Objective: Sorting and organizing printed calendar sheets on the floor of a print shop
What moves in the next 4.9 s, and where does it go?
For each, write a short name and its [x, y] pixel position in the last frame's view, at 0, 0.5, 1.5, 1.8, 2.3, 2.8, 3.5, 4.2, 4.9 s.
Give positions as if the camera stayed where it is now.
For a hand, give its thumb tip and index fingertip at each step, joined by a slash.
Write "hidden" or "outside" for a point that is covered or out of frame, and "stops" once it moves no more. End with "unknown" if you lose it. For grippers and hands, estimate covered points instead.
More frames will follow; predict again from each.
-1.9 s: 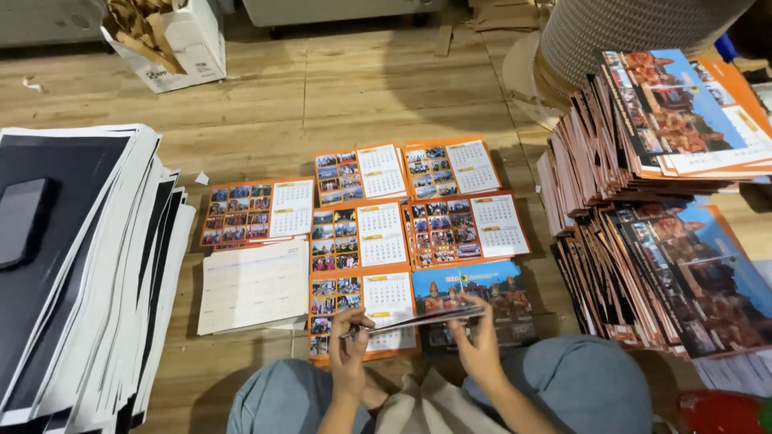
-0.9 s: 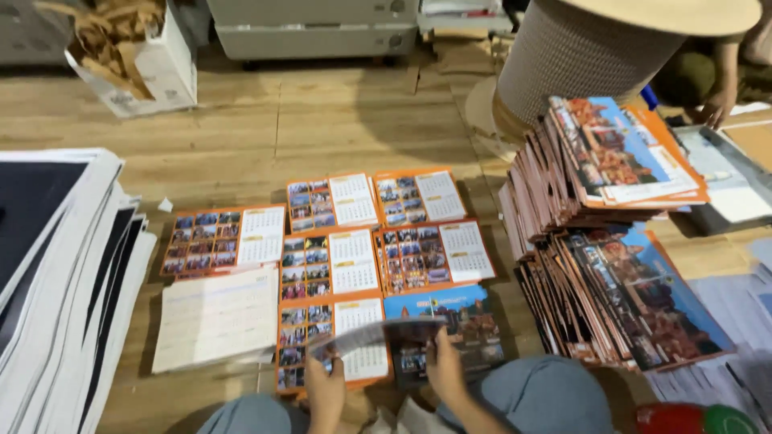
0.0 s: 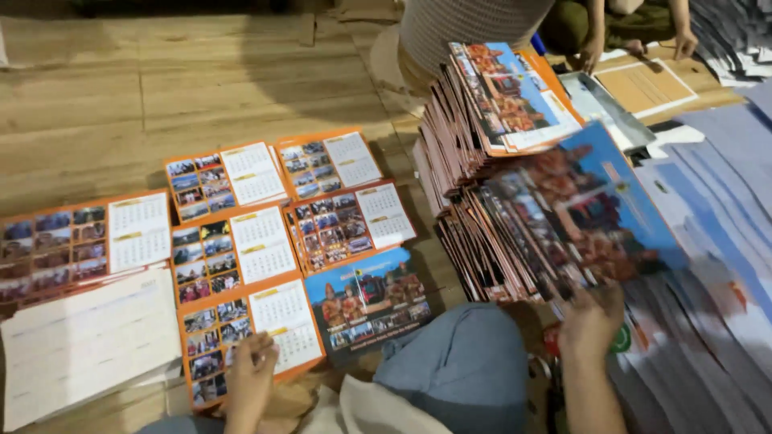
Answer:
set of calendar sheets with blue cover: [589, 211] [550, 236] [536, 233] stops
set of calendar sheets with blue cover: [368, 304] [368, 304] [368, 304] [357, 309] [374, 182] [397, 183] [376, 190] [382, 176] [429, 135]
left hand: [273, 347]/[265, 337] [285, 350]/[277, 340] [293, 362]/[269, 334] [289, 357]/[269, 335] [280, 358]/[272, 338] [330, 272]/[324, 254] [324, 269]/[339, 267] [339, 255]/[342, 253] [308, 204]/[304, 183]
right hand: [572, 287]/[600, 268] [556, 292]/[600, 283] [361, 339]/[364, 336] [358, 333]/[361, 329] [408, 236]/[413, 213] [377, 236]/[377, 234] [358, 251]/[350, 235] [361, 239]/[354, 226] [424, 204]/[429, 203]

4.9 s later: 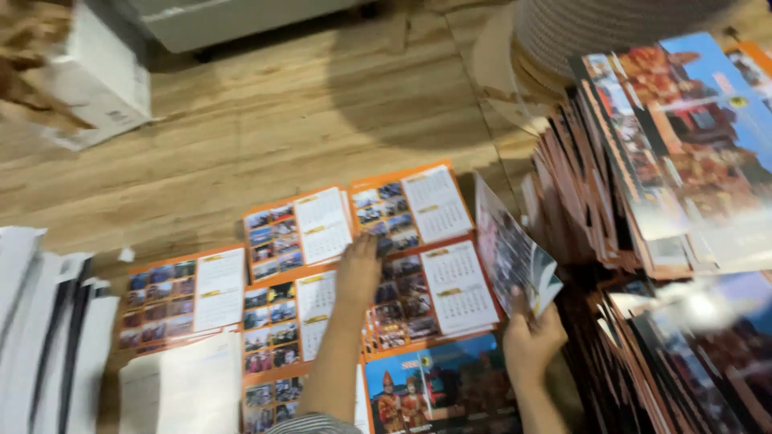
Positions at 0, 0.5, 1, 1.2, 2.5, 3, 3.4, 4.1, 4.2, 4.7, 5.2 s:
set of calendar sheets with blue cover: [513, 251] [514, 252] [432, 290] [433, 299] [321, 413] outside [402, 314] [461, 281] [464, 278] [482, 269] [364, 365]
left hand: [378, 261]/[373, 236] [388, 252]/[391, 254] [415, 317]/[412, 316] [319, 268]/[304, 250] outside outside [258, 382]/[269, 348] [263, 373]/[274, 360] [269, 366]/[274, 361] [264, 366]/[266, 363] [336, 416]/[342, 419]
right hand: [518, 292]/[528, 288] [518, 293]/[525, 297] [443, 333]/[447, 316] [458, 334]/[445, 313] outside outside [431, 372]/[442, 363] [461, 347]/[470, 339] [463, 345]/[472, 336] [472, 342]/[481, 337] [367, 423]/[371, 387]

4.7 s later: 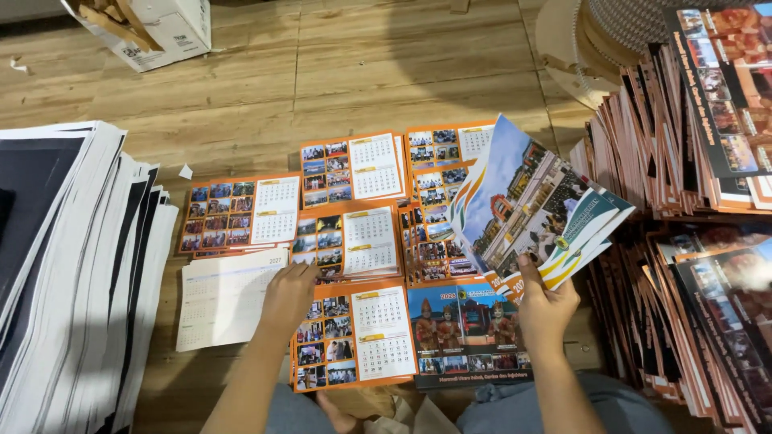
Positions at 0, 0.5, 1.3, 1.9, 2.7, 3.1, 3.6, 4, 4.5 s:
set of calendar sheets with blue cover: [534, 207] [411, 283] [405, 284] [436, 237] [399, 278] [397, 281] [427, 233] [375, 290] [378, 315]
orange calendar sheet with photo grid: [351, 170] [351, 170] [350, 162] [279, 133] hidden hidden hidden hidden hidden
orange calendar sheet with photo grid: [240, 213] [240, 213] [240, 213] [240, 213] [240, 213] [240, 210] [349, 275] [353, 344] hidden
left hand: [313, 279]/[315, 276] [384, 319]/[389, 322] [330, 205]/[347, 187] [281, 193]/[275, 185] [340, 288]/[333, 300] [280, 244]/[284, 245] [367, 341]/[364, 335] [335, 353]/[297, 337] [312, 336]/[325, 344]
right hand: [518, 269]/[526, 266] [407, 333]/[413, 305] [423, 318]/[418, 305] [451, 276]/[452, 277] [418, 318]/[404, 300] [415, 320]/[401, 297] [438, 284]/[441, 269] [409, 327]/[383, 308] [383, 368]/[376, 325]

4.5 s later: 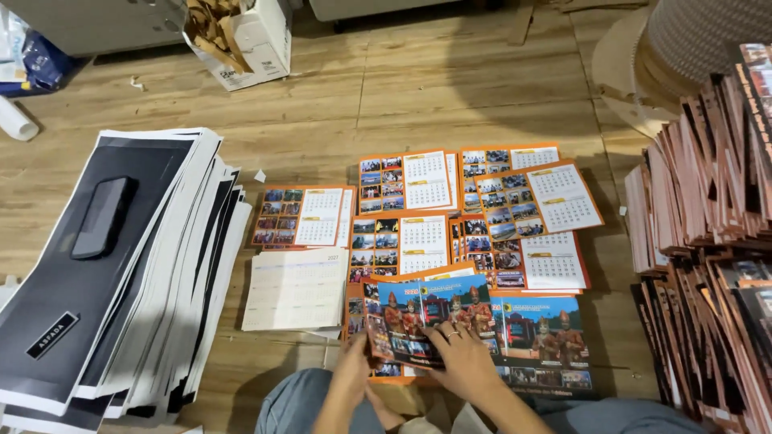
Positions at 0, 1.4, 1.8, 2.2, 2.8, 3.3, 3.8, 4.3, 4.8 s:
set of calendar sheets with blue cover: [428, 319] [427, 317] [417, 326] [434, 339] [441, 345] [436, 338] [587, 314] outside outside
left hand: [365, 332]/[377, 341] [383, 349]/[365, 332] [381, 346]/[375, 330] [385, 347]/[383, 330] [390, 365]/[369, 322] [396, 356]/[379, 329] [407, 344]/[389, 313] [423, 306]/[405, 280] [418, 308]/[400, 285]
right hand: [430, 371]/[426, 329] [463, 372]/[438, 347] [451, 395]/[444, 358] [497, 343]/[515, 316] [503, 358]/[509, 342] [498, 359]/[499, 336] [693, 388]/[686, 371] outside [569, 280]/[572, 255]

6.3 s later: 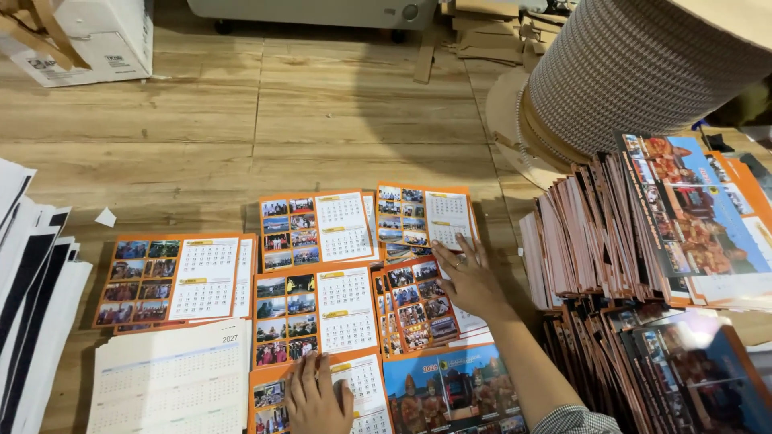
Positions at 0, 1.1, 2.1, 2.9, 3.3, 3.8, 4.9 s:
set of calendar sheets with blue cover: [452, 392] [452, 392] [452, 392] [560, 250] [453, 305] [439, 298] [505, 274]
left hand: [344, 382]/[324, 357] [346, 384]/[327, 357] [350, 382]/[329, 354] [392, 377]/[399, 336] [393, 356]/[395, 349] [411, 345]/[410, 345] [401, 275]/[408, 256]
right hand: [436, 279]/[431, 247] [460, 256]/[458, 244] outside/[452, 406] [602, 343]/[611, 311] [478, 345]/[464, 321] [454, 341]/[450, 318] [538, 313]/[545, 295]

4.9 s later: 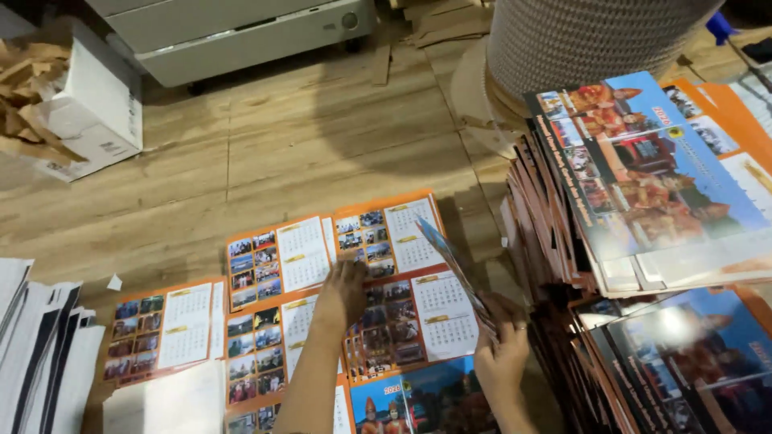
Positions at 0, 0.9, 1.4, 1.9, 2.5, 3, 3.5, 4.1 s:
set of calendar sheets with blue cover: [456, 275] [386, 328] [317, 378] [311, 431] [468, 311] [457, 331] [346, 384] [354, 383]
orange calendar sheet with photo grid: [277, 344] [277, 344] [277, 344] [277, 344] [285, 327] [273, 344] hidden hidden
left hand: [356, 293]/[366, 271] [352, 368]/[350, 359] outside outside [274, 382]/[258, 344] [257, 387]/[264, 375] outside [280, 297]/[274, 273]
right hand: [480, 317]/[482, 296] [404, 371]/[399, 342] [331, 416]/[336, 396] outside [464, 366]/[476, 356] [467, 362]/[471, 353] outside/[349, 414] [372, 431]/[351, 410]

